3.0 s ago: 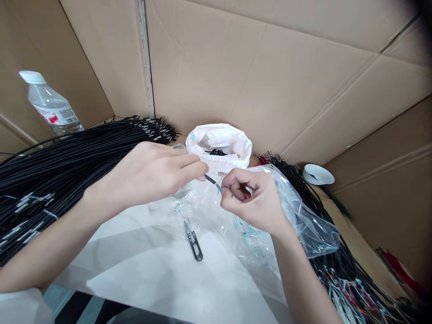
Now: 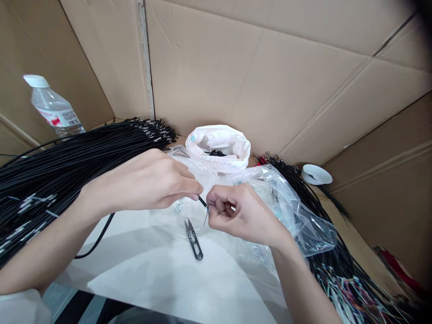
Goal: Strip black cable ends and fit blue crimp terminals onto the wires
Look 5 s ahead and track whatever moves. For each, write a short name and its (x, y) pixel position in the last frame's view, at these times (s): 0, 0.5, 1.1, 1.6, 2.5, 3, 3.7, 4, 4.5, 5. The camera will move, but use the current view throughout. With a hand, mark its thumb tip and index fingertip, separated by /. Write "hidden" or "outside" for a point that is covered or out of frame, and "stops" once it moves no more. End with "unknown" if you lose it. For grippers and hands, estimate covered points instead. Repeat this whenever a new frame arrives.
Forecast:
black cable with stripped end: (202, 201) (207, 197) (205, 191) (206, 200) (227, 201) (224, 194) (199, 185) (198, 185) (200, 201) (193, 188)
right hand: (216, 215)/(217, 216) (216, 206)/(218, 208) (218, 201)/(219, 203) (218, 218)/(220, 221) (225, 198)/(226, 205) (222, 191)/(224, 202) (228, 184)/(225, 188) (223, 188)/(225, 188) (228, 187)/(223, 189) (222, 177)/(223, 181)

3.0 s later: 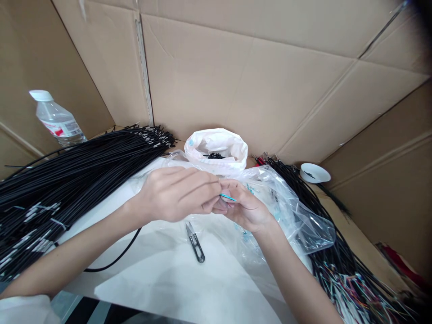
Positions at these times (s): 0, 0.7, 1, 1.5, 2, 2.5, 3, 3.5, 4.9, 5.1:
black cable with stripped end: (220, 195) (196, 188) (196, 188) (198, 203) (191, 191) (190, 191) (179, 206) (182, 205) (178, 209) (175, 215)
left hand: (213, 192)/(217, 196) (214, 180)/(215, 181) (215, 180)/(218, 181) (225, 190)/(219, 201) (218, 175)/(215, 182) (212, 169)/(212, 168) (205, 179)/(208, 185) (204, 180)/(206, 188) (203, 179)/(202, 184) (206, 178)/(207, 183)
right hand: (218, 192)/(221, 202) (223, 185)/(221, 189) (219, 189)/(221, 189) (224, 188)/(219, 190) (218, 179)/(219, 183) (215, 180)/(215, 182) (209, 184)/(208, 185) (208, 182)/(210, 185) (210, 179)/(210, 181) (211, 178)/(210, 181)

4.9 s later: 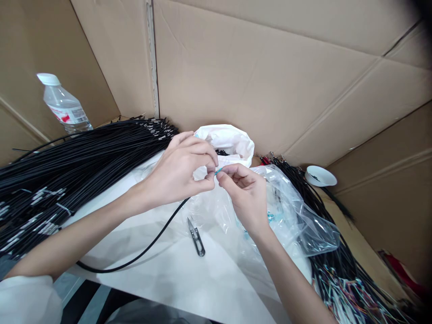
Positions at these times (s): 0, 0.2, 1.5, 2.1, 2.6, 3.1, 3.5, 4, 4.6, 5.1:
black cable with stripped end: (184, 202) (180, 208) (197, 203) (196, 202) (198, 201) (204, 192) (215, 181) (221, 179) (223, 184) (229, 210)
black thread snips: (196, 238) (196, 238) (196, 238) (196, 238) (196, 238) (196, 238) (196, 238) (196, 238) (215, 234) (288, 234)
left hand: (211, 174)/(209, 179) (213, 173)/(214, 178) (213, 188)/(210, 191) (210, 185)/(212, 188) (213, 186)/(212, 189) (212, 184)/(214, 188) (220, 193)/(215, 208) (224, 193)/(215, 209) (221, 186)/(202, 204) (224, 212)/(215, 225)
right hand: (217, 174)/(217, 176) (218, 173)/(217, 176) (217, 181)/(219, 186) (218, 177)/(219, 181) (216, 177)/(218, 183) (228, 169)/(228, 175) (237, 164)/(237, 169) (191, 254)/(197, 250) (218, 244)/(211, 238) (283, 236)/(283, 253)

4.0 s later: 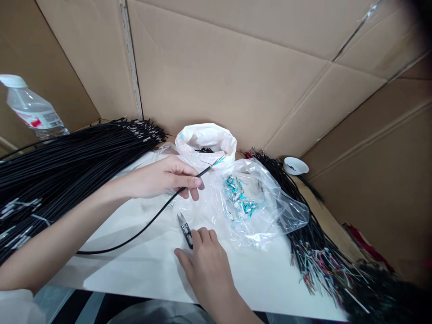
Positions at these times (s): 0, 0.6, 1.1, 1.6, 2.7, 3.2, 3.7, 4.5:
black cable with stripped end: (203, 173) (205, 177) (214, 202) (222, 211) (221, 210) (221, 210) (220, 211) (217, 206)
black thread snips: (186, 232) (203, 226) (263, 215) (256, 211) (251, 211) (249, 212) stops
left hand: (206, 185)/(199, 200) (204, 179)/(188, 197) (209, 204)/(202, 217) (218, 210)/(208, 222) (217, 209)/(208, 222) (217, 209)/(207, 222) (217, 208)/(207, 222) (211, 205)/(202, 220)
right hand: (182, 248)/(187, 244) (207, 236)/(200, 232) (261, 218)/(262, 234) (249, 218)/(265, 232) (244, 216)/(260, 232) (242, 216)/(259, 232) (244, 212)/(255, 231) (240, 214)/(245, 232)

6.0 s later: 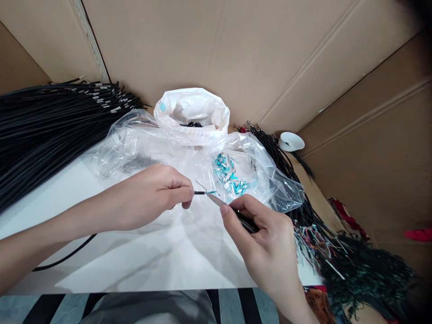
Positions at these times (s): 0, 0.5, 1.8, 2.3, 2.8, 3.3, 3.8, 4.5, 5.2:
black thread snips: (232, 212) (232, 215) (232, 204) (231, 206) (231, 211) (229, 205) (233, 210) (188, 248) (173, 241)
left hand: (193, 192)/(177, 212) (193, 191)/(180, 212) (198, 189)/(185, 209) (196, 195)/(184, 214) (194, 195)/(182, 215) (194, 191)/(180, 210) (196, 194)/(181, 213) (189, 195)/(166, 210) (194, 196)/(178, 211)
right hand: (224, 206)/(231, 227) (226, 211)/(231, 230) (234, 197)/(250, 211) (232, 199)/(235, 217) (227, 206)/(237, 228) (230, 200)/(237, 217) (235, 203)/(249, 214) (187, 249)/(188, 243) (238, 203)/(233, 201)

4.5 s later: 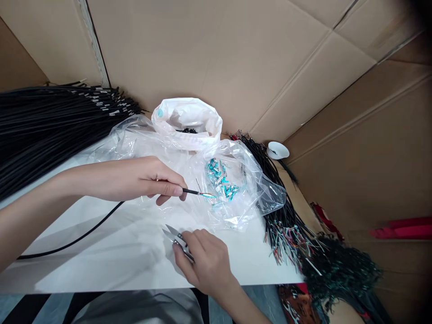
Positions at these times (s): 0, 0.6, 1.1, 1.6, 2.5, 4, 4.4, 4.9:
black cable with stripped end: (191, 192) (197, 194) (201, 193) (201, 201) (207, 202) (207, 219) (208, 218) (203, 193)
black thread snips: (180, 244) (169, 234) stops
left hand: (183, 192)/(162, 206) (188, 193)/(172, 208) unknown
right hand: (179, 245)/(180, 241) (226, 201)/(222, 199) (225, 195)/(224, 201) (214, 204)/(211, 209) (213, 216)/(213, 225) (197, 232)/(194, 257) (214, 230)/(191, 250) (213, 216)/(219, 226)

